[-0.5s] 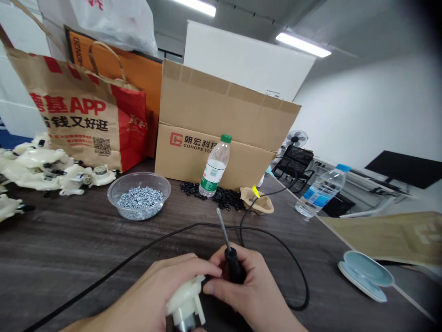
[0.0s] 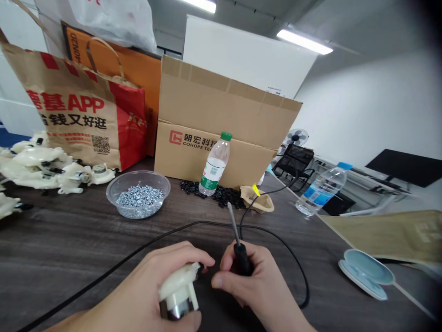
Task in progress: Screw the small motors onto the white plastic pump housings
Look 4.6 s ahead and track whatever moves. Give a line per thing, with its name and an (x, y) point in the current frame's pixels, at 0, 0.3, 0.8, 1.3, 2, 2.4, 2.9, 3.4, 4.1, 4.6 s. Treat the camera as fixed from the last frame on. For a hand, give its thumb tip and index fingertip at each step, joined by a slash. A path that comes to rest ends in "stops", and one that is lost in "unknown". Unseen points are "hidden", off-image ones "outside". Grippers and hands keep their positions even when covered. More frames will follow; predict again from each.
white plastic pump housing with motor: (179, 290) (177, 276) (183, 285) (183, 285) (185, 292) (182, 301) (181, 303) (178, 306) (178, 302) (177, 300)
black-handled screwdriver: (241, 256) (244, 244) (242, 260) (235, 259) (229, 263) (225, 278) (219, 282) (218, 286) (217, 281) (222, 278)
small silver screw: hidden hidden (213, 275) (207, 275) (205, 278) (204, 291) (204, 294) (202, 295) (201, 290) (200, 290)
small black plastic clip: (201, 268) (196, 257) (204, 268) (202, 267) (205, 268) (206, 280) (204, 285) (202, 288) (203, 283) (202, 282)
left hand: (181, 313)/(215, 271) (192, 298)/(206, 253) (203, 317)/(215, 267) (203, 317)/(218, 272) (189, 317)/(199, 242) outside/(198, 232) outside/(201, 233) (175, 330)/(201, 239) (171, 327)/(204, 248) (176, 323)/(201, 247)
right hand: (205, 281)/(225, 277) (217, 257)/(222, 256) (208, 277)/(212, 283) (204, 273)/(207, 278) (202, 277)/(199, 262) (202, 294)/(194, 288) (201, 297)/(193, 271) (199, 300)/(189, 284) (198, 295)/(197, 273) (195, 294)/(204, 289)

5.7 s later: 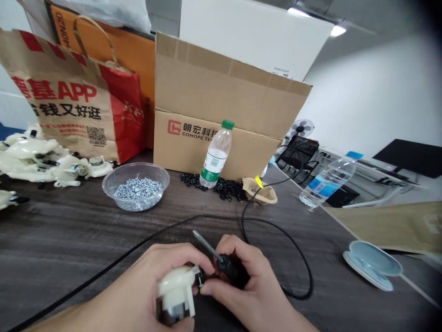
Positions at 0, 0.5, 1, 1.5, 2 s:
black-handled screwdriver: (227, 265) (222, 275) (222, 275) (218, 280) (219, 271)
small silver screw: (200, 281) (201, 287) (201, 291) (200, 289) (198, 281)
left hand: (175, 312)/(215, 276) (170, 317)/(200, 249) (171, 317)/(206, 245) (170, 316)/(206, 248) (175, 302)/(203, 257)
right hand: (194, 282)/(218, 275) (195, 290)/(193, 277) (192, 298)/(185, 281) (197, 293)/(187, 276) (200, 285)/(195, 259)

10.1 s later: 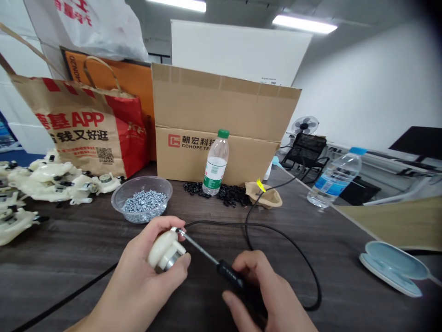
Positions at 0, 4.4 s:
small silver screw: (180, 231) (185, 244)
left hand: (184, 253)/(183, 230) (175, 249)/(181, 216)
right hand: (233, 283)/(229, 275) (228, 256)/(241, 308)

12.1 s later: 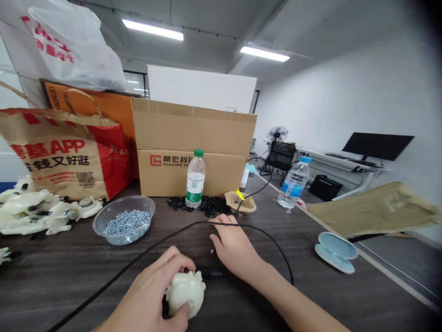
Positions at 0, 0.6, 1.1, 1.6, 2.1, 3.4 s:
white plastic pump housing with motor: (186, 292) (187, 305) (170, 298) (178, 290) (185, 288) (177, 289)
small black plastic clip: hidden hidden hidden hidden (214, 270) (203, 276)
left hand: (180, 307)/(195, 272) outside/(201, 281) (168, 254)/(188, 272) (178, 255)/(196, 260) (177, 313)/(201, 266) (196, 307)/(181, 277)
right hand: (215, 236)/(208, 227) (204, 218)/(207, 210) (202, 224)/(204, 221) (207, 269)/(208, 278) (206, 279)/(208, 270) (199, 280)/(204, 276)

